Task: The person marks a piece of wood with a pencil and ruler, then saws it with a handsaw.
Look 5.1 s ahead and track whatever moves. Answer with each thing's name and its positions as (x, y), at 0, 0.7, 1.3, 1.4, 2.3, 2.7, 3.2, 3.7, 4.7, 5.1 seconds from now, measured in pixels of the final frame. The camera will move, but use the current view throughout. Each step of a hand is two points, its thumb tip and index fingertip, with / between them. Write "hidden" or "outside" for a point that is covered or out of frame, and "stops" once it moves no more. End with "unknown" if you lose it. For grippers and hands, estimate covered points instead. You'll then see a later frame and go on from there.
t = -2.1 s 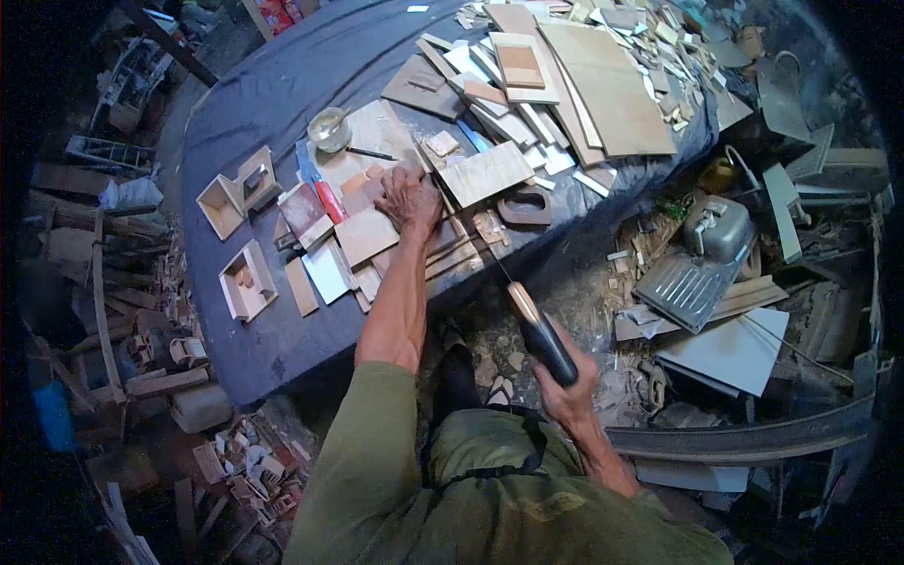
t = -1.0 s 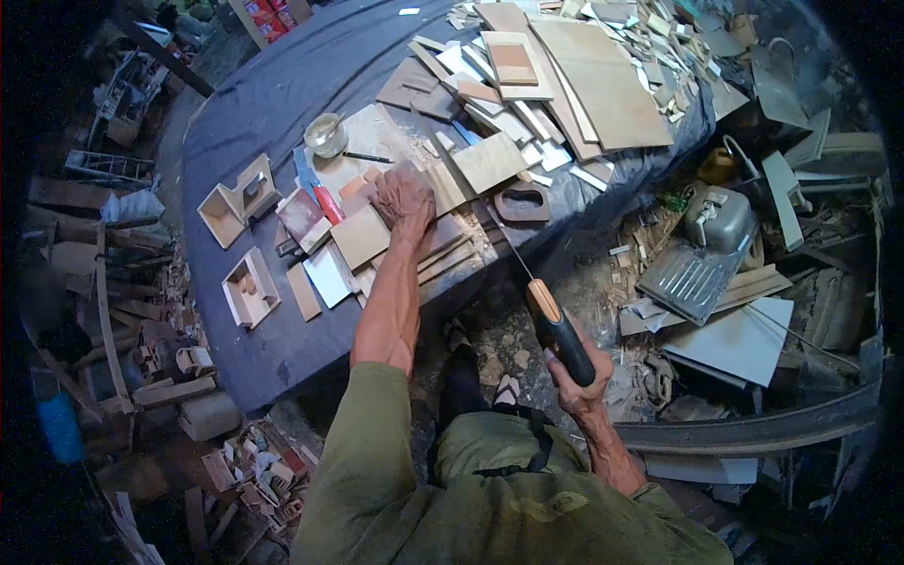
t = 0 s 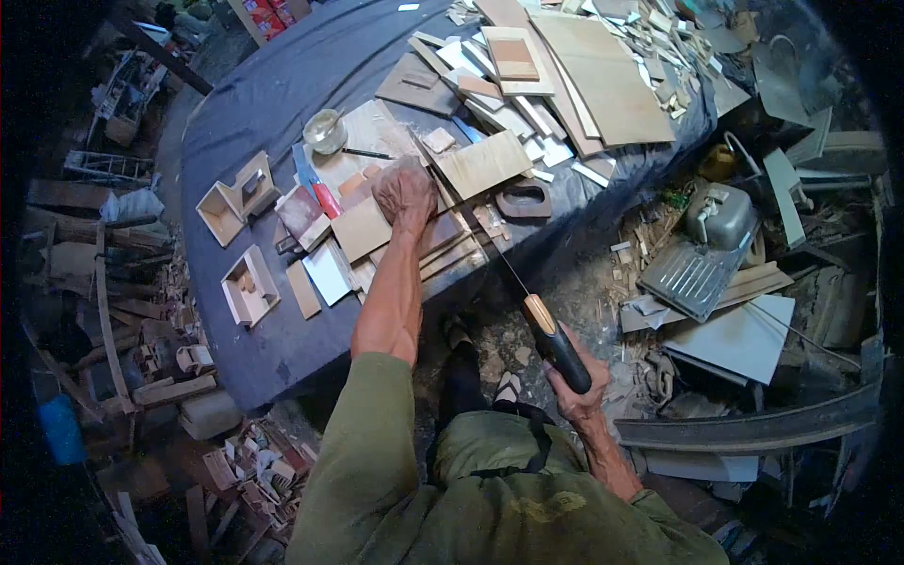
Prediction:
handsaw with black and orange handle: (511, 268) (498, 256) (514, 279) (508, 269) (493, 259) (512, 286) (510, 281) (496, 248) (503, 268) (498, 259)
right hand: (545, 370)/(561, 325) (533, 354)/(549, 309) (548, 373)/(561, 330) (547, 369)/(561, 328) (525, 351)/(538, 307) (550, 382)/(560, 341) (546, 374)/(559, 334) (529, 340)/(542, 297) (543, 364)/(553, 321) (540, 356)/(549, 311)

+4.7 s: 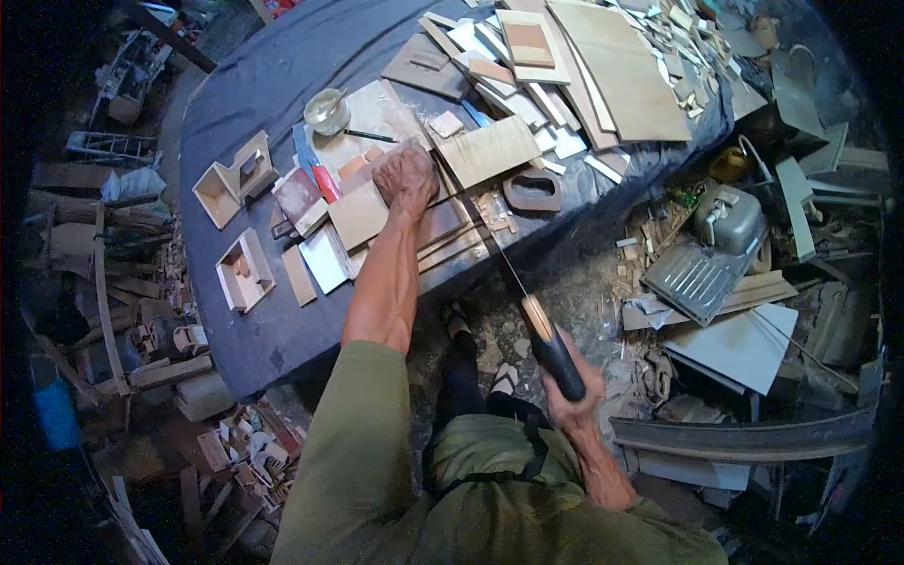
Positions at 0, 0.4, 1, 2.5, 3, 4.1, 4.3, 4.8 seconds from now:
handsaw with black and orange handle: (508, 266) (504, 256) (508, 268) (517, 269) (524, 275) (504, 249) (501, 259) (502, 260)
left hand: (419, 145)/(412, 162) (421, 148)/(416, 162) (414, 146)/(411, 162) (414, 146)/(410, 160) (411, 146)/(408, 159) (421, 147)/(411, 160) (417, 167)/(411, 170) (414, 148)/(410, 169)
right hand: (546, 370)/(559, 326) (542, 361)/(555, 315) (547, 372)/(558, 330) (551, 373)/(569, 325) (566, 381)/(577, 342) (541, 350)/(552, 303) (534, 359)/(547, 312) (542, 372)/(553, 326)

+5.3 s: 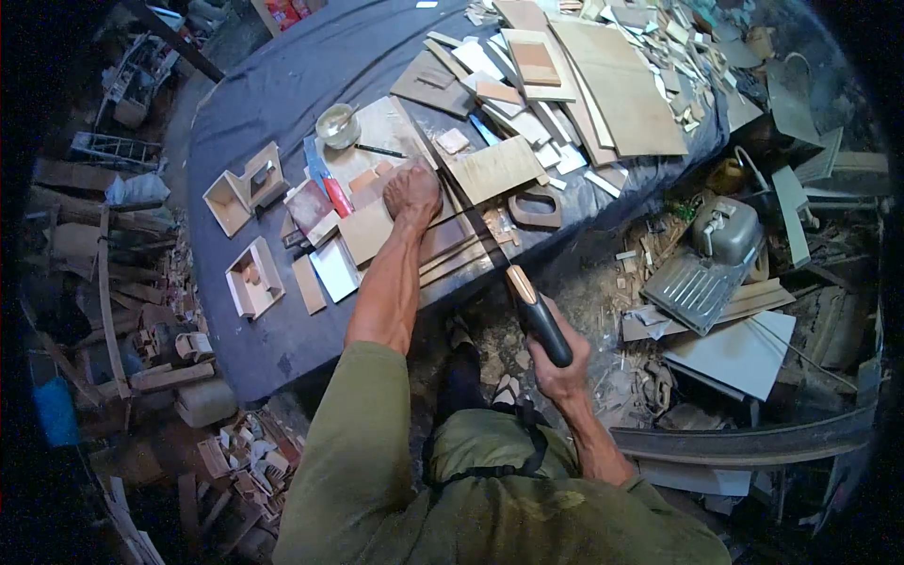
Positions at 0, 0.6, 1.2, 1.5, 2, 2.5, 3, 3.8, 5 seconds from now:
handsaw with black and orange handle: (499, 247) (518, 285) (495, 246) (487, 236) (490, 224) (527, 245) (517, 258) (523, 267) (514, 266)
right hand: (537, 347)/(545, 303) (553, 376)/(563, 333) (532, 344)/(542, 296) (526, 343)/(535, 295) (524, 311)/(536, 268) (558, 349)/(576, 307) (555, 358)/(571, 315) (561, 370)/(577, 326) (554, 367)/(563, 325)

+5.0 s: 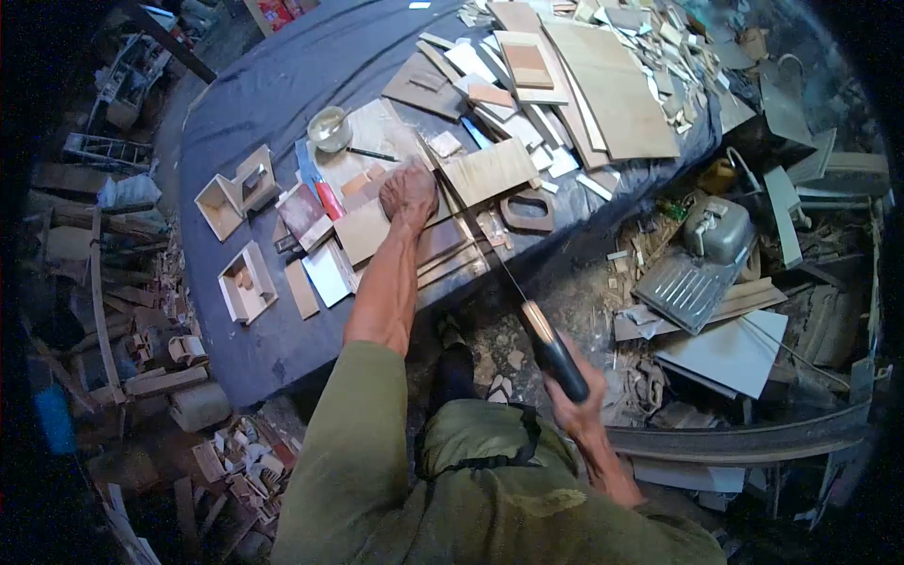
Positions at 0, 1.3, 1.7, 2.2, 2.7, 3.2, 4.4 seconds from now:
handsaw with black and orange handle: (507, 271) (517, 277) (513, 270) (522, 282) (503, 252) (488, 228) (492, 235)
right hand: (548, 372)/(556, 330) (555, 374)/(567, 330) (552, 367)/(562, 325) (560, 383)/(573, 340) (541, 349)/(551, 308) (521, 320)/(524, 275) (526, 324)/(531, 284)

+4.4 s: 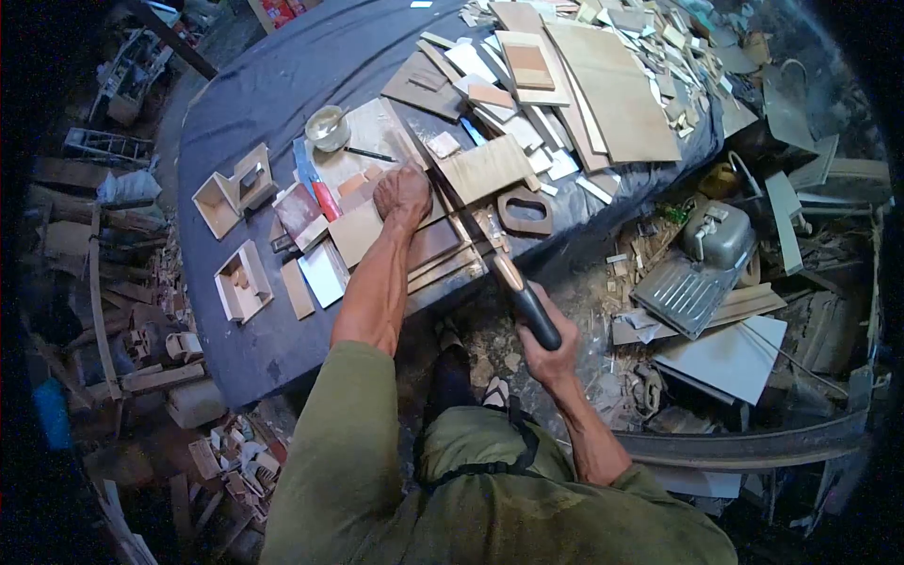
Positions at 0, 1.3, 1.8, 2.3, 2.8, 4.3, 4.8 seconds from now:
handsaw with black and orange handle: (489, 239) (504, 269) (515, 279) (493, 246) (497, 255) (490, 271) (492, 266)
left hand: (414, 165)/(409, 182) (416, 169)/(410, 182) (415, 170)/(410, 183) (414, 166)/(411, 179) (419, 166)/(414, 169) (418, 188)/(408, 180) (415, 177)/(407, 193)
right hand: (522, 329)/(528, 289) (545, 378)/(557, 331) (556, 390)/(565, 342) (537, 348)/(545, 299) (537, 357)/(547, 309) (523, 369)/(536, 325) (532, 369)/(542, 318)

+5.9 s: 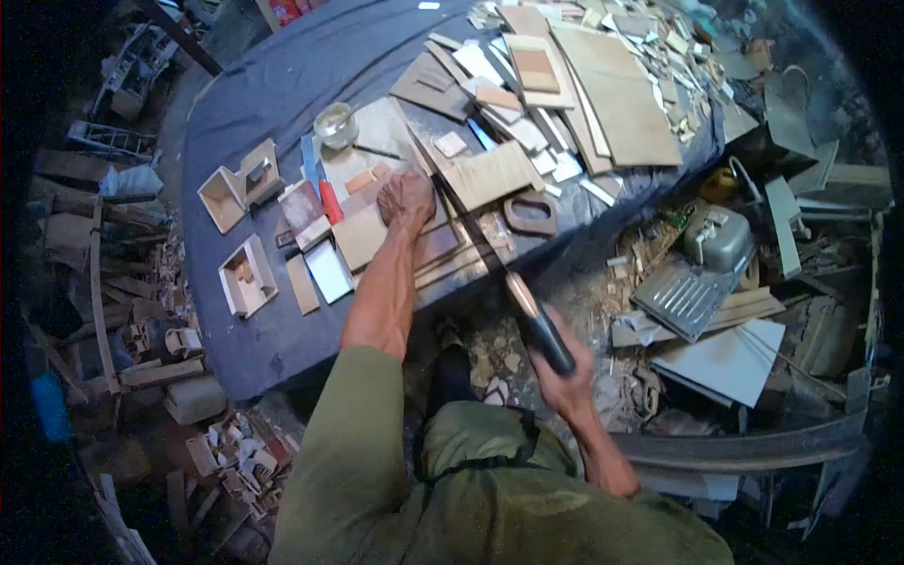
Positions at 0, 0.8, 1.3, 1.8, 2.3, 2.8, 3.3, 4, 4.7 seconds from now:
handsaw with black and orange handle: (497, 254) (482, 232) (484, 239) (488, 248) (523, 303) (518, 296) (513, 286) (495, 256) (499, 257)
right hand: (535, 350)/(544, 303) (517, 321)/(522, 277) (518, 328)/(525, 283) (517, 333)/(528, 289) (559, 409)/(572, 365) (556, 398)/(567, 355) (552, 389)/(563, 343) (531, 355)/(538, 310) (532, 348)/(544, 300)

